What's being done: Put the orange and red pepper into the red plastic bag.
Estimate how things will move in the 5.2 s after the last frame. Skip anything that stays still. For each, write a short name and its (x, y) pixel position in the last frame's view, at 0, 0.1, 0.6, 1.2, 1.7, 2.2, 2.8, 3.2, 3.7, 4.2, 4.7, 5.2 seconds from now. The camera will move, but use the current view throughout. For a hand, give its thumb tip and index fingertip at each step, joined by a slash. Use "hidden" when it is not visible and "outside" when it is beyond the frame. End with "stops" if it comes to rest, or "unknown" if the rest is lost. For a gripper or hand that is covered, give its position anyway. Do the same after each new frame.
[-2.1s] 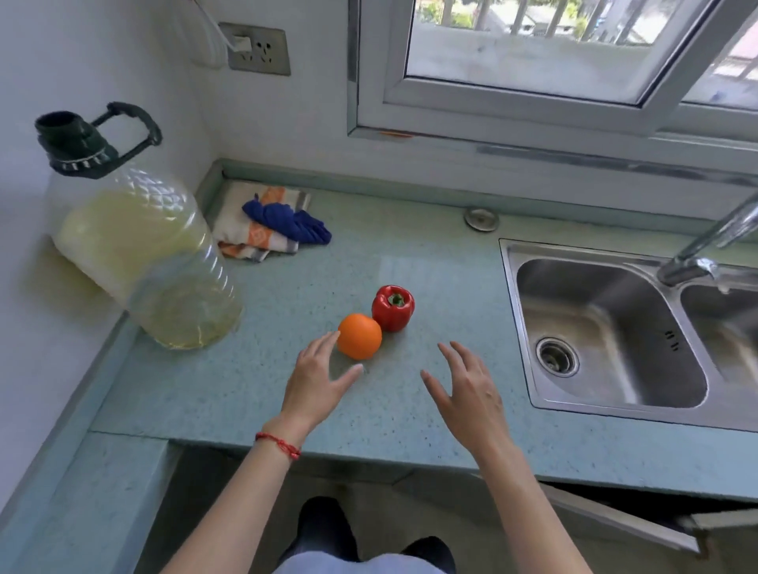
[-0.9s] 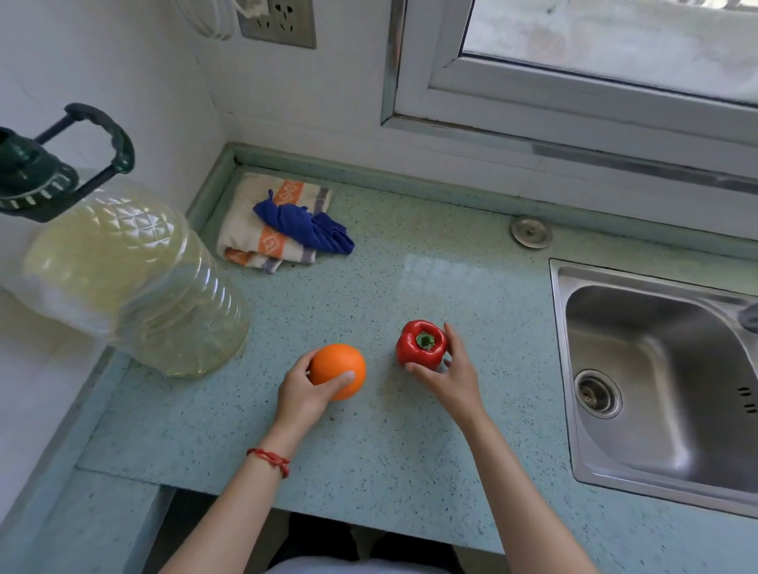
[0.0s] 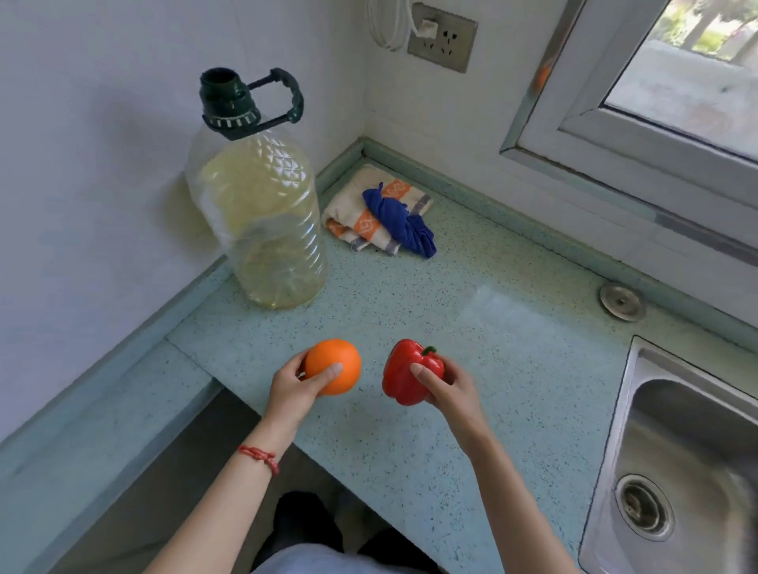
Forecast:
orange: (333, 366) (320, 380) (182, 505) outside outside outside hidden hidden hidden hidden hidden hidden
red bell pepper: (412, 372) (401, 379) (279, 442) outside outside outside hidden hidden hidden hidden hidden hidden
left hand: (346, 362)/(322, 344) (332, 379)/(309, 360) (190, 497)/(169, 480) outside outside outside unknown
right hand: (410, 367)/(415, 353) (396, 376)/(402, 360) (271, 443)/(273, 421) outside outside outside unknown

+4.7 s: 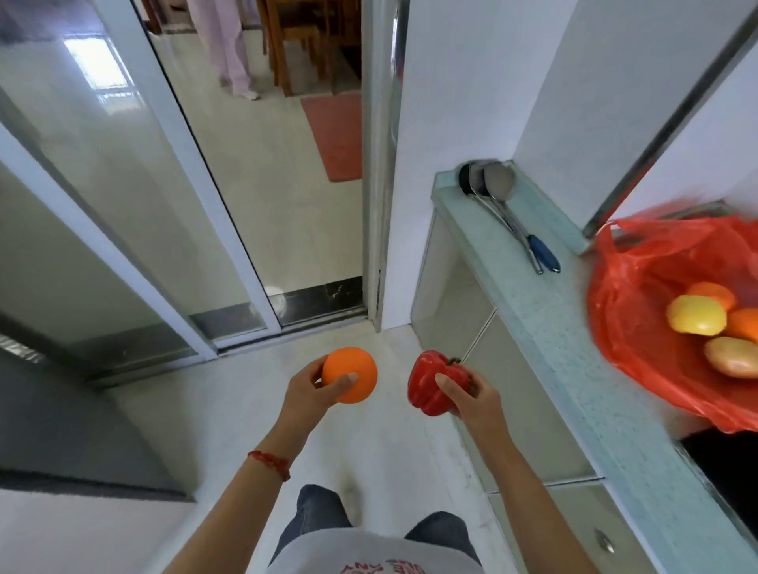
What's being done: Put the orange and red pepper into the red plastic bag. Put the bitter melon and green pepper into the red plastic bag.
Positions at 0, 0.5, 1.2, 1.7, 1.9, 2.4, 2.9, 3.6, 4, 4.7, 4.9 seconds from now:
orange: (349, 374) (425, 352) (580, 397) (641, 337) (664, 314) (669, 329) (676, 332) (669, 330) (669, 330) (669, 330) hidden
red bell pepper: (437, 382) (500, 381) (652, 483) (701, 408) (723, 376) (721, 365) (714, 376) (724, 380) stops
left hand: (353, 371)/(336, 351) (435, 350)/(422, 329) (613, 401)/(590, 376) (673, 329)/(652, 322) (696, 306)/(678, 303) (702, 323)/(681, 317) (725, 321)/(684, 322) (703, 320)/(682, 304) (722, 364)/(720, 349) outside outside
right hand: (435, 377)/(443, 362) (501, 373)/(513, 365) (666, 474)/(682, 476) (718, 397)/(729, 405) (735, 363)/(743, 373) (737, 335)/(734, 368) (732, 349)/(750, 383) (741, 359)/outside (754, 421)/outside outside outside

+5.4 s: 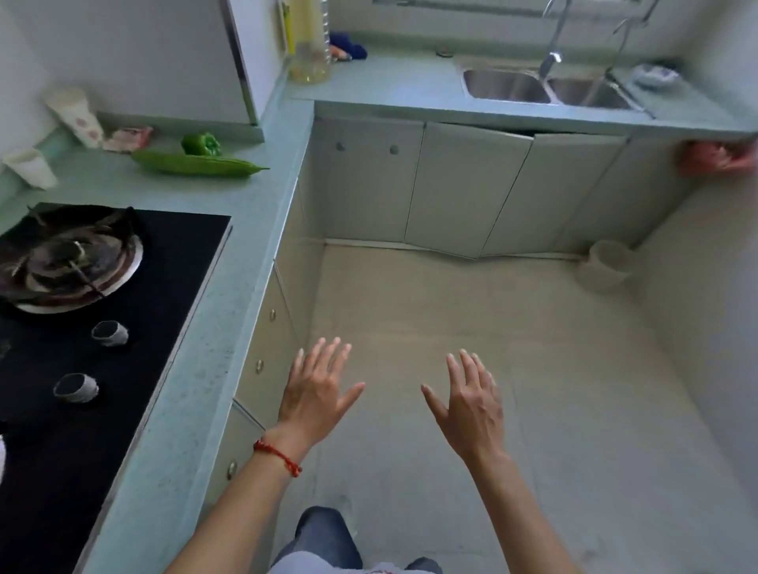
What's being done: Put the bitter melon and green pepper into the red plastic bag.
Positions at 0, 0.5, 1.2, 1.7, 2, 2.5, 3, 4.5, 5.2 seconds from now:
left hand: (361, 368)/(341, 364) (358, 271)/(343, 280) (384, 157)/(368, 177) (355, 121)/(341, 132) (340, 108)/(325, 115) (318, 90)/(299, 110) (295, 107)/(281, 135) (205, 154)/(205, 165) (198, 161)/(193, 162)
right hand: (431, 369)/(446, 375) (420, 276)/(439, 288) (425, 154)/(435, 168) (391, 106)/(400, 122) (373, 92)/(383, 109) (340, 83)/(341, 83) (309, 101)/(302, 106) (187, 128)/(195, 137) (185, 139)/(194, 148)

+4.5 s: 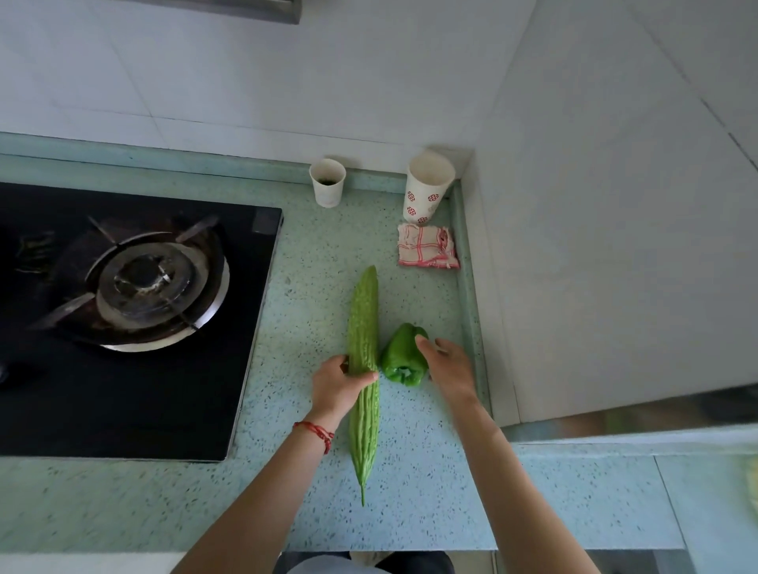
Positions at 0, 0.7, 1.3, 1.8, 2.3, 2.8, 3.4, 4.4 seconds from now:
long green bitter melon: (364, 376) (332, 380) (292, 411) (251, 485) outside outside outside outside
green bell pepper: (405, 355) (401, 354) (375, 371) (333, 420) outside outside outside outside
left hand: (380, 372)/(368, 372) (338, 374)/(336, 367) (296, 406)/(293, 400) (253, 491)/(248, 476) outside outside outside unknown
right hand: (414, 335)/(433, 338) (391, 338)/(406, 343) (366, 365)/(388, 353) (331, 418)/(335, 397) outside outside outside outside

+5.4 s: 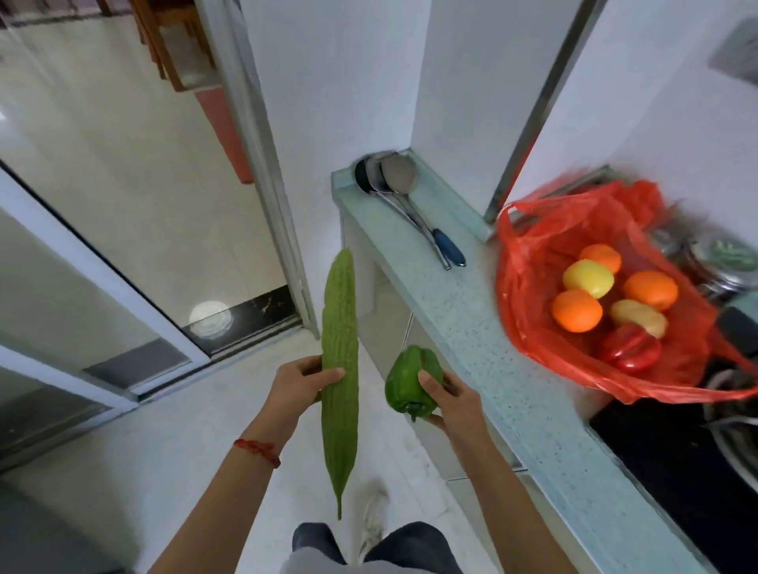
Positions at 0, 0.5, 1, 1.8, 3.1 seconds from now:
long green bitter melon: (340, 375) (440, 325) (479, 301) (541, 287) (553, 270)
green bell pepper: (415, 381) (504, 364) (551, 350) (646, 302) (637, 285)
left hand: (342, 370)/(336, 359) (443, 321)/(444, 316) (486, 298)/(489, 295) (549, 281)/(545, 281) (562, 263)/(546, 253)
right hand: (416, 374)/(419, 366) (516, 356)/(519, 358) (564, 345)/(570, 346) (655, 298)/(659, 298) (634, 265)/(648, 285)

